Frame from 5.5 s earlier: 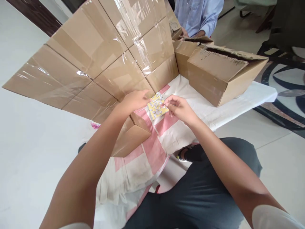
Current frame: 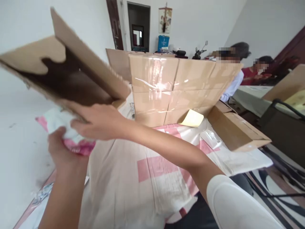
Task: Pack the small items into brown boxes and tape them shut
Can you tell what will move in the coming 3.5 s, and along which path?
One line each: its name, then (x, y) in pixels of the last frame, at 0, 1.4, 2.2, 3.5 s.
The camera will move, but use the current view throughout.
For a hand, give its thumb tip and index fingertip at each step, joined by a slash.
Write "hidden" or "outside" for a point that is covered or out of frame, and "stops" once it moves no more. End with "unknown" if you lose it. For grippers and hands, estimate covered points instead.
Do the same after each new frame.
brown cardboard box: (69, 70) (218, 180) (233, 181) (224, 172)
pink and teal soft wipes pack: hidden (135, 150) (162, 144) (177, 158)
right hand: (73, 122)/(61, 104) (225, 177)/(215, 176) (223, 191)/(217, 188) (235, 188)/(218, 181)

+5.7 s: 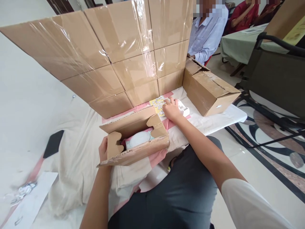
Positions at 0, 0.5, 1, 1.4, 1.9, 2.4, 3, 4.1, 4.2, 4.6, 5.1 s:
small white sticker label: hidden hidden (164, 107) (170, 106) (164, 113) (161, 123) hidden hidden hidden hidden hidden
right hand: (166, 108)/(163, 109) (165, 105)/(163, 107) (163, 106)/(165, 109) (169, 105)/(172, 107) (163, 114)/(166, 114) (160, 129)/(162, 125) (185, 104)/(185, 109) (181, 107)/(186, 108) (182, 107)/(186, 108) (181, 106)/(187, 107) (182, 109)/(191, 110)

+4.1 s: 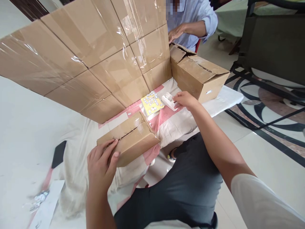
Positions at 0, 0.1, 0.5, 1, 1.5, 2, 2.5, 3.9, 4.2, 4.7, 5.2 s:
right hand: (170, 100)/(175, 100) (171, 99)/(175, 100) (170, 98)/(176, 99) (172, 101)/(180, 101) (174, 102)/(184, 104) (172, 100)/(184, 104) (173, 103)/(185, 105) (175, 104)/(182, 108) (174, 104)/(182, 108) (175, 108)/(181, 110) (174, 103)/(178, 107)

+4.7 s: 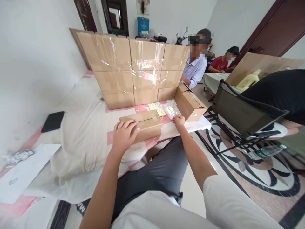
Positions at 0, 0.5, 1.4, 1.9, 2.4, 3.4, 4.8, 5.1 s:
strip of clear tape: (174, 118) (175, 117) (156, 112) (155, 113) (147, 122) (125, 147) (125, 144) (127, 144)
right hand: (174, 118)/(177, 120) (174, 114)/(176, 118) (158, 109)/(165, 118) (156, 111)/(163, 120) (148, 121)/(156, 129) (127, 150)/(125, 151) (127, 149)/(124, 150) (125, 147)/(122, 145)

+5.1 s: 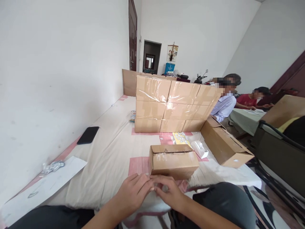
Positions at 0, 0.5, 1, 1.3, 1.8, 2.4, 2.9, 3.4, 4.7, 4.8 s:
brown cardboard box: (173, 162) (173, 162) (173, 162) (168, 163) (161, 159) (160, 158) (161, 158) (160, 158) (151, 157) (147, 157)
strip of clear tape: (155, 186) (152, 186) (147, 160) (144, 146) (144, 149) (144, 152) (143, 152) (144, 154) (136, 151) (132, 151)
left hand: (148, 185)/(150, 187) (148, 189)/(150, 194) (145, 157)/(145, 164) (144, 143)/(142, 149) (143, 148)/(143, 152) (145, 157)/(142, 153) (146, 156)/(146, 145) (144, 147)/(145, 143) (137, 166)/(132, 140) (134, 164)/(129, 139)
right hand: (154, 189)/(149, 185) (151, 187)/(148, 182) (168, 177)/(160, 148) (160, 176)/(154, 147) (152, 173)/(147, 147) (151, 172)/(146, 146) (151, 172)/(146, 147) (150, 170)/(148, 148) (178, 166)/(168, 142) (176, 157)/(169, 142)

